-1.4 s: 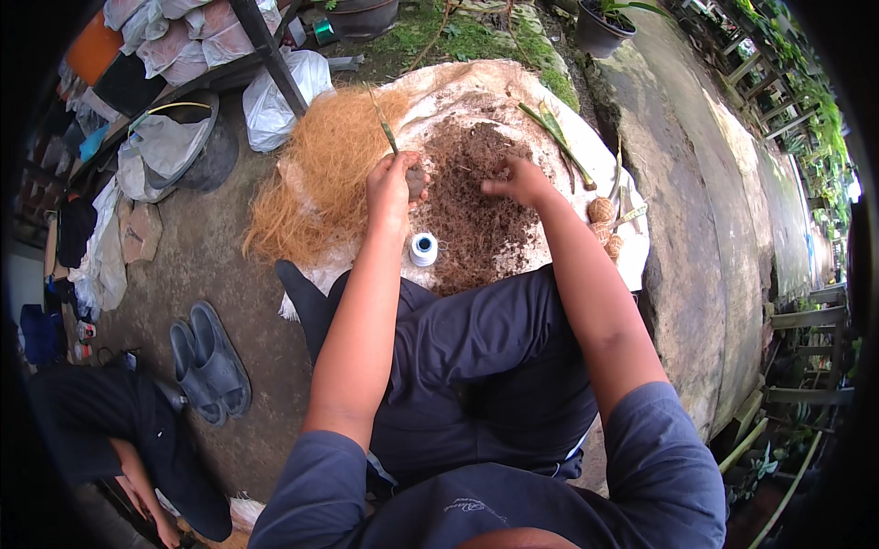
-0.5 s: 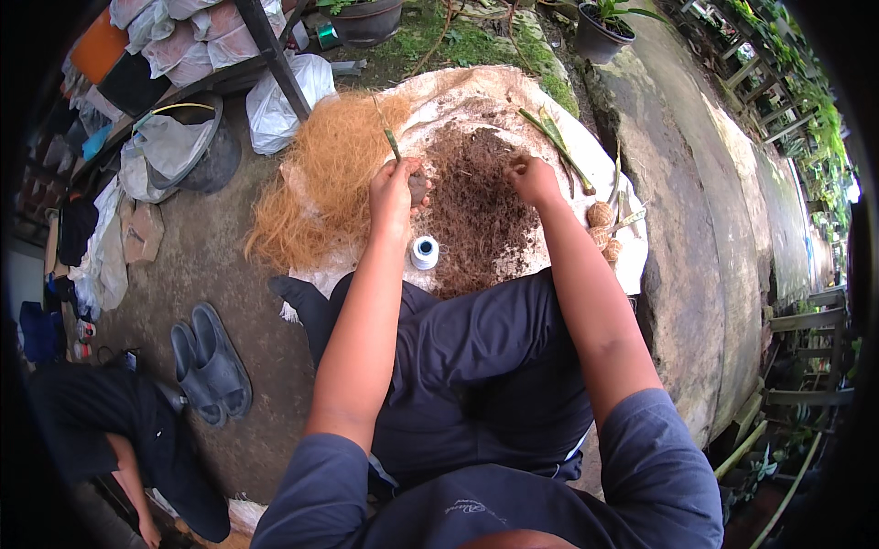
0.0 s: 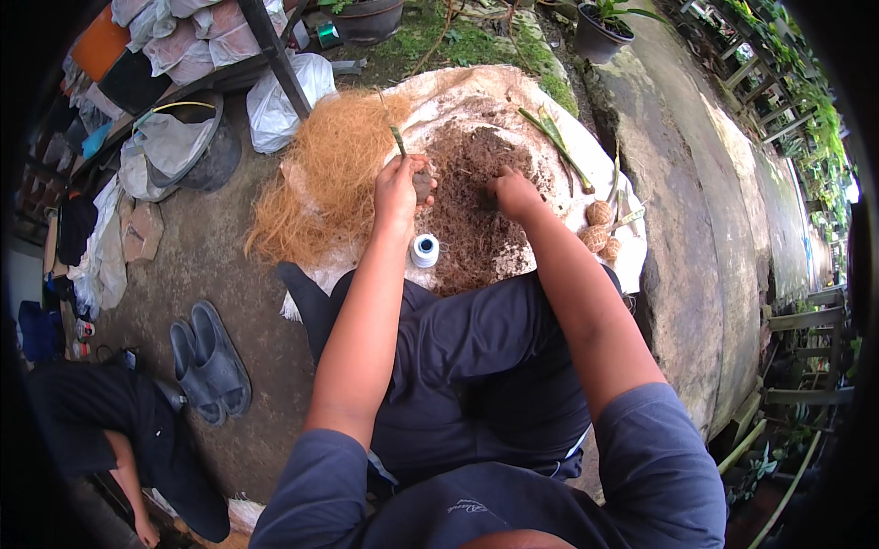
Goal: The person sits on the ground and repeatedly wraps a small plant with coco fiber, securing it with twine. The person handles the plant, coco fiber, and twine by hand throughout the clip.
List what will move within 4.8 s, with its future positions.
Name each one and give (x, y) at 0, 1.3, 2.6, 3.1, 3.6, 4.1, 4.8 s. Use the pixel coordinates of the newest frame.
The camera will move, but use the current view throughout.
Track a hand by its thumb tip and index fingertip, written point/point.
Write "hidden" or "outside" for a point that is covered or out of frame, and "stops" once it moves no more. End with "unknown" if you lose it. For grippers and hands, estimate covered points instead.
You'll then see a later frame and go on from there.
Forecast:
small plant with soil ball: (419, 180) (447, 168) (454, 186) (441, 191) (440, 186) (457, 192) (453, 192)
left hand: (415, 159)/(423, 163) (457, 176)/(449, 156) (452, 164)/(460, 161) (440, 163)/(447, 164) (460, 176)/(456, 175) (476, 214)/(474, 177) (472, 213)/(470, 173)
right hand: (501, 200)/(493, 191) (505, 136)/(500, 134) (487, 145)/(480, 144) (491, 169)/(498, 170) (497, 167)/(500, 155) (454, 182)/(453, 166) (451, 182)/(439, 157)

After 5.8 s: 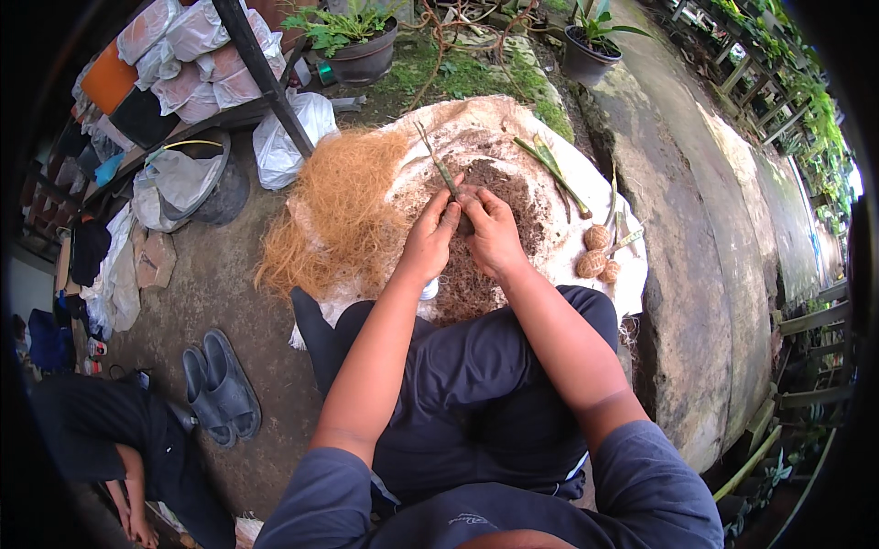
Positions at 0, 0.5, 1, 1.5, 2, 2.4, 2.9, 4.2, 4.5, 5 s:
small plant with soil ball: (460, 210) (451, 211) (457, 209) (451, 206) (456, 213) (462, 218) (460, 229) (476, 279) (477, 308) (501, 327)
left hand: (460, 204)/(461, 183) (430, 196)/(439, 198) (439, 211)/(439, 188) (462, 226)/(449, 188) (460, 236)/(456, 190) (456, 224)/(452, 195) (464, 220)/(464, 203) (501, 295)/(490, 262) (500, 319)/(480, 279) (525, 353)/(488, 286)
right hand: (463, 196)/(453, 190) (438, 219)/(447, 204) (461, 202)/(454, 197) (456, 193)/(452, 178) (466, 193)/(453, 187) (479, 213)/(461, 201) (476, 228)/(465, 208) (488, 267)/(466, 256) (478, 291)/(456, 290) (503, 304)/(484, 310)

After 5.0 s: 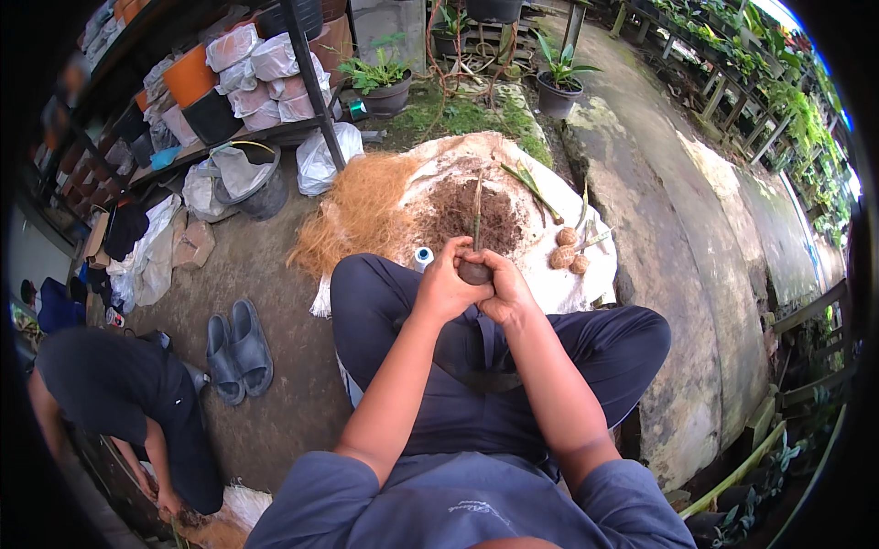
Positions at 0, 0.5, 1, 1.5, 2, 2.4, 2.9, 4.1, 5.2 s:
small plant with soil ball: (474, 269) (475, 258) (470, 245) (477, 216) (484, 221) (491, 227) (495, 222) (481, 230) (481, 230)
left hand: (492, 288)/(464, 241) (494, 273)/(469, 231) (484, 265)/(451, 220) (488, 236)/(461, 188) (489, 243)/(485, 199) (490, 241)/(482, 213) (453, 239)/(461, 229) (437, 290)/(451, 277) (427, 256)/(420, 259)
right hand: (474, 251)/(461, 255) (473, 237)/(469, 240) (473, 227)/(468, 227) (475, 198)/(467, 203) (483, 205)/(473, 208) (495, 209)/(484, 213) (486, 224)/(495, 223) (458, 305)/(460, 305) (460, 251)/(462, 247)

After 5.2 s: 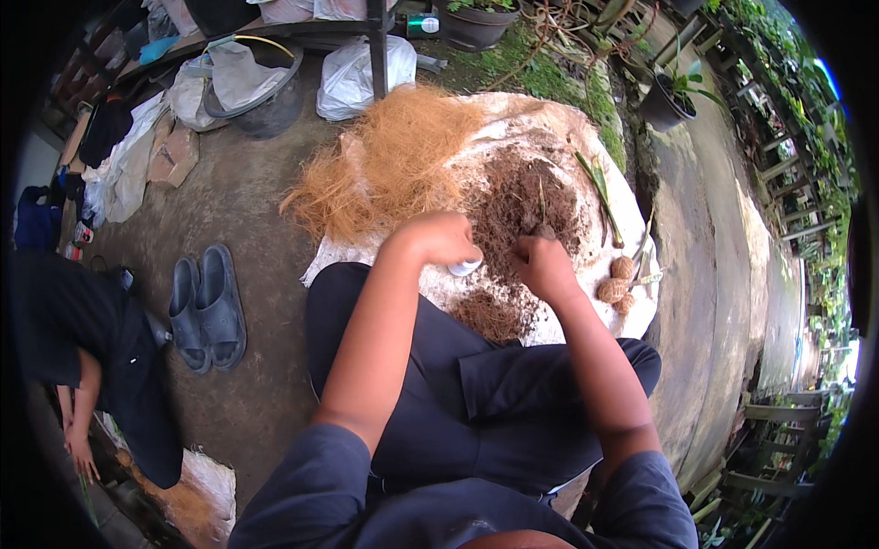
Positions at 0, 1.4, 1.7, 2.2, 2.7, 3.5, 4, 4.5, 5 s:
bunch of orange coco fiber: (405, 144) (411, 129) (410, 123) (401, 76) (364, 122) (380, 133) (376, 134) (372, 147) (365, 155)
left hand: (475, 262)/(461, 256) (401, 164)/(387, 136) (412, 167)/(401, 142) (359, 146)/(354, 138) (366, 129)/(369, 123) (403, 154)/(399, 146) (387, 143)/(401, 144) (366, 137)/(363, 131) (339, 145)/(334, 143)
right hand: (514, 260)/(517, 255) (433, 129)/(438, 122) (414, 132)/(433, 114) (417, 97)/(423, 63) (388, 163)/(370, 130) (423, 106)/(406, 92) (416, 134)/(405, 127) (424, 127)/(418, 115) (492, 96)/(488, 92)

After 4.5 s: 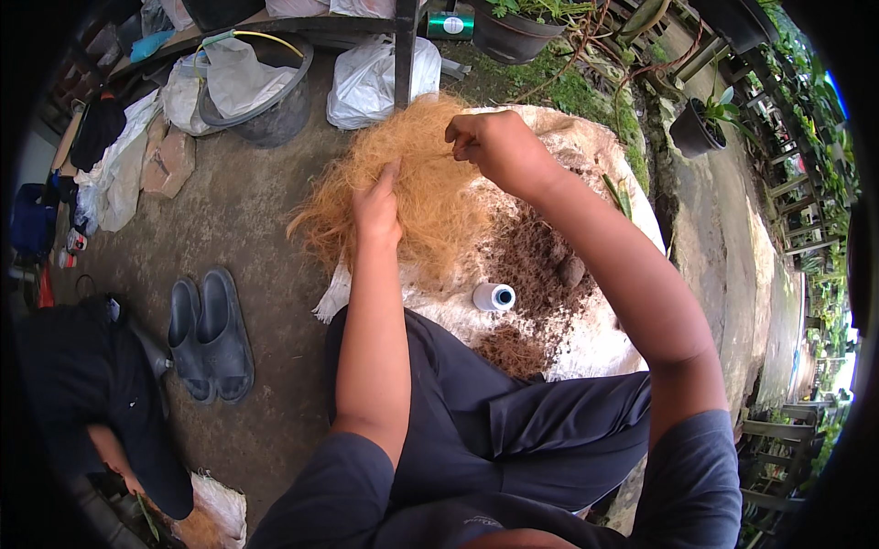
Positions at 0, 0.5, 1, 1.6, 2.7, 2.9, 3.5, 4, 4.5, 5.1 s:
bunch of orange coco fiber: (401, 172) (389, 176) (393, 173) (406, 165) (376, 173) (367, 178) (359, 181) (376, 172) (421, 171) (405, 176)
left hand: (393, 158)/(388, 148) (360, 164)/(354, 160) (368, 152)/(374, 153) (441, 178)/(429, 160) (382, 162)/(387, 157) (362, 158)/(369, 152) (350, 163)/(356, 159) (377, 156)/(378, 151) (407, 147)/(409, 154) (377, 154)/(385, 151)
right hand: (464, 154)/(457, 139) (540, 122)/(535, 117) (495, 124)/(491, 102) (429, 132)/(441, 142) (581, 90)/(575, 114) (571, 74)/(536, 98) (444, 197)/(441, 197) (546, 77)/(524, 82) (455, 137)/(468, 141) (483, 155)/(478, 164)

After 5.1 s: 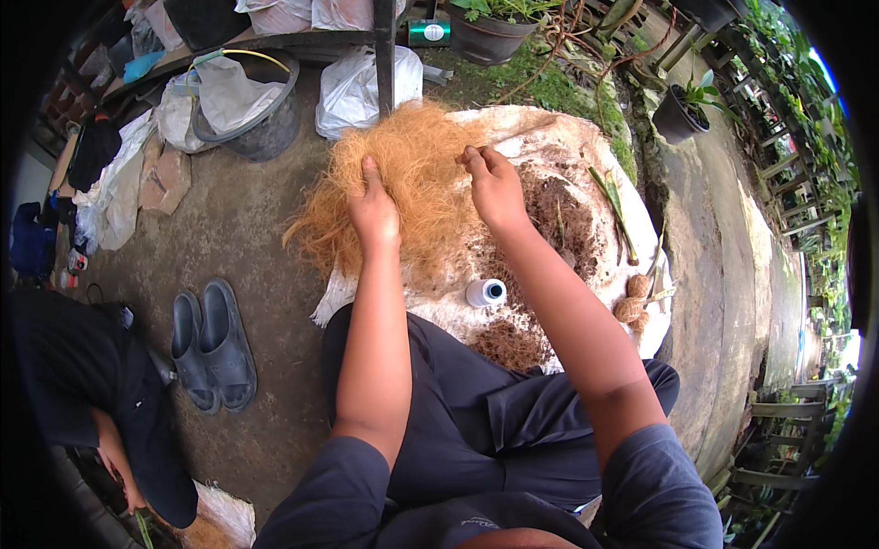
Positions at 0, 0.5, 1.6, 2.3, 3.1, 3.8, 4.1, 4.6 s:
bunch of orange coco fiber: (394, 178) (388, 177) (318, 189) (295, 189) (378, 166) (397, 163) (398, 169) (397, 172)
left hand: (366, 159)/(374, 156) (370, 158)/(370, 160) (287, 182)/(304, 165) (258, 189)/(275, 164) (344, 142)/(361, 142) (380, 153)/(389, 173) (374, 156)/(389, 167) (358, 163)/(361, 154)
right hand: (467, 154)/(463, 164) (439, 194)/(438, 179) (460, 135)/(472, 116) (376, 196)/(368, 164) (397, 154)/(423, 147) (419, 147)/(434, 160) (449, 130)/(458, 126) (427, 141)/(441, 153)

